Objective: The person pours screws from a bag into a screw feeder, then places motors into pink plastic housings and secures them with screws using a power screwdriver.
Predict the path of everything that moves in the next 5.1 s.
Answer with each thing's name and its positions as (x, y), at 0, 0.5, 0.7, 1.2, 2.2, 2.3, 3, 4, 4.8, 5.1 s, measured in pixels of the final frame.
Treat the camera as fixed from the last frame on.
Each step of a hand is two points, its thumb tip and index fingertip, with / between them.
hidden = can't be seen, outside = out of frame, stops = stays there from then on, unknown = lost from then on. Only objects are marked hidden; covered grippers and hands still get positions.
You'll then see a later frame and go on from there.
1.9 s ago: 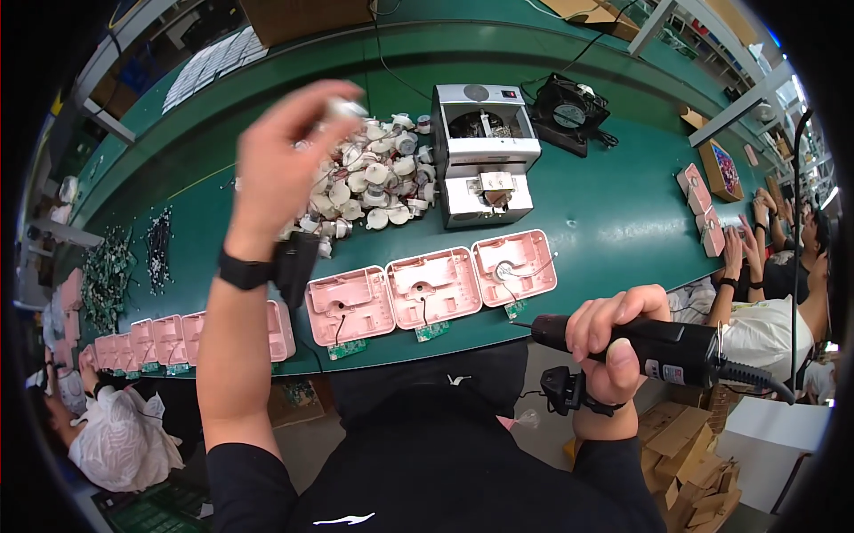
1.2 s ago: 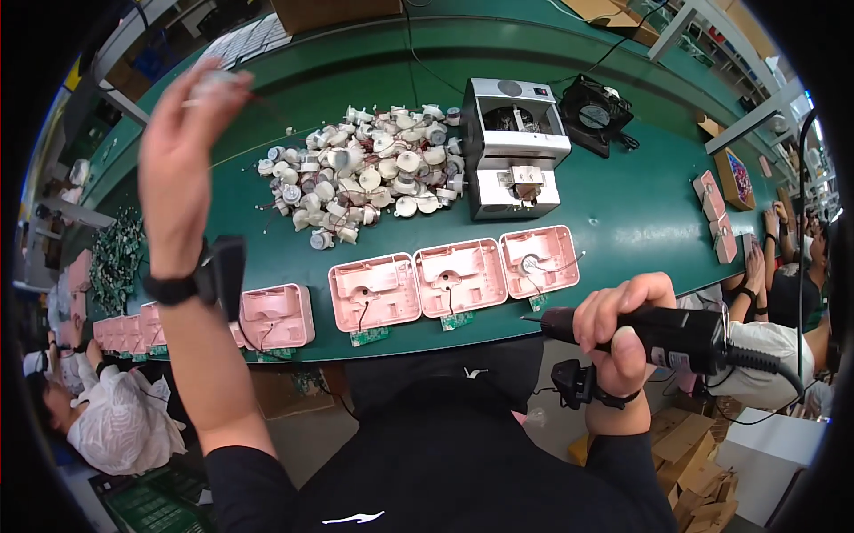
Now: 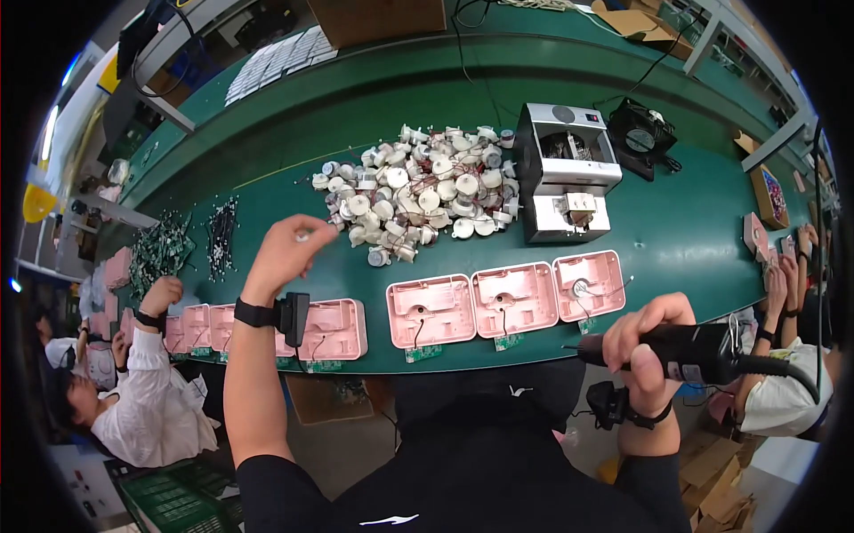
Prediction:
black power screwdriver: (667, 353) (629, 314) (620, 322) (624, 332) (574, 297) (569, 297) (566, 317) (660, 318) (573, 295) (619, 267)
small white motor with wires: (304, 236) (313, 245) (320, 235) (321, 217) (460, 307) (475, 315) (523, 377) (502, 305) (498, 299) (497, 300)
left hand: (326, 233)/(322, 234) (340, 245)/(333, 236) (345, 232)/(336, 225) (344, 215)/(339, 213) (449, 315)/(457, 258) (461, 324)/(468, 266) (512, 388)/(533, 352) (501, 317)/(501, 299) (502, 314)/(503, 281) (500, 318)/(500, 279)
right hand: (636, 351)/(647, 317) (567, 331)/(591, 294) (541, 345)/(568, 298) (538, 357)/(566, 309) (524, 329)/(530, 278) (521, 330)/(525, 279) (535, 350)/(538, 304) (641, 313)/(646, 280) (524, 289)/(544, 268) (572, 255)/(588, 235)

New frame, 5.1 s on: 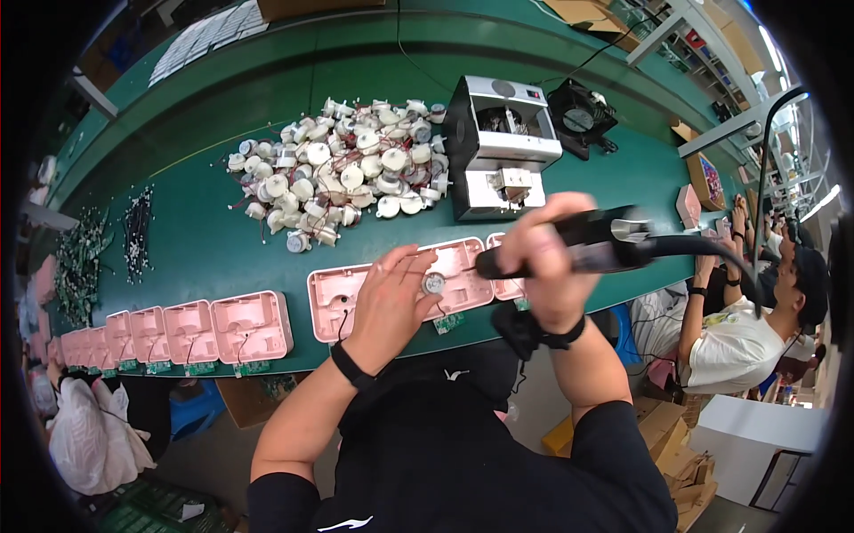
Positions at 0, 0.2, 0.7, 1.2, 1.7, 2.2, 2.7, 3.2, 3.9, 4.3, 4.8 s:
black power screwdriver: (571, 247) (638, 187) (602, 199) (514, 269) (503, 266) (619, 162) (638, 240) (648, 280) (635, 303) (635, 312) (639, 321)
small white motor with wires: (432, 282) (471, 275) stops
small white motor with wires: (298, 241) (298, 241) (298, 241) (298, 241) (298, 241) (298, 241) (298, 241) (292, 250) (364, 300) (398, 304) hidden
left hand: (433, 301)/(432, 259) (428, 317)/(422, 256) (433, 327)/(422, 251) (441, 318)/(430, 246) (442, 317)/(431, 246) (457, 314)/(449, 241) (317, 268)/(304, 246) (298, 259)/(291, 238) (379, 311)/(367, 290) (398, 314)/(391, 297) (414, 303)/(401, 300)
right hand: (519, 234)/(536, 213) (616, 155)/(623, 148) (579, 166)/(583, 162) (462, 265)/(482, 240) (462, 262)/(481, 238) (600, 131)/(602, 125) (641, 210)/(635, 197) (659, 268)/(652, 236) (634, 306)/(632, 261) (627, 315)/(627, 269) (637, 328)/(633, 281)

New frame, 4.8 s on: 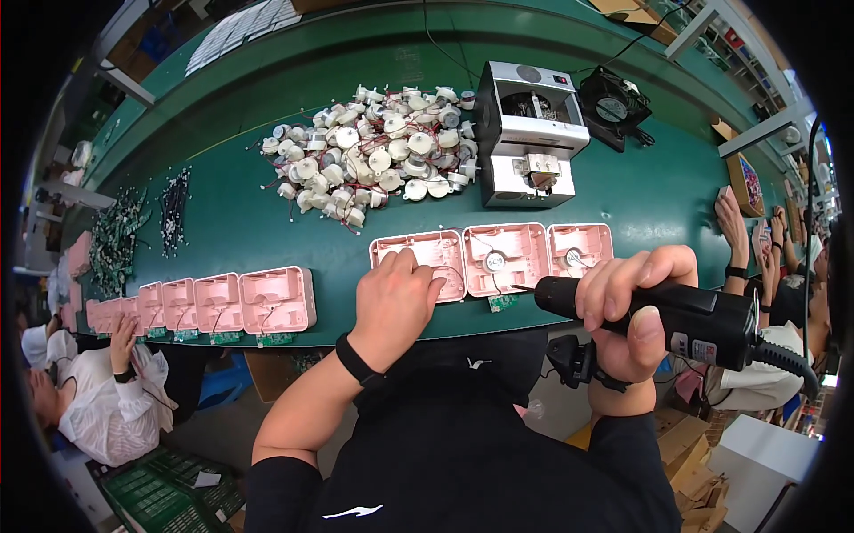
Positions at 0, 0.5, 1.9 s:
black power screwdriver: (651, 313) (662, 326) (633, 319)
left hand: (437, 286)/(424, 283) (434, 275)/(425, 281) (405, 292)/(419, 260)
right hand: (646, 319)/(649, 270) (661, 332)/(662, 283) (622, 328)/(631, 273)

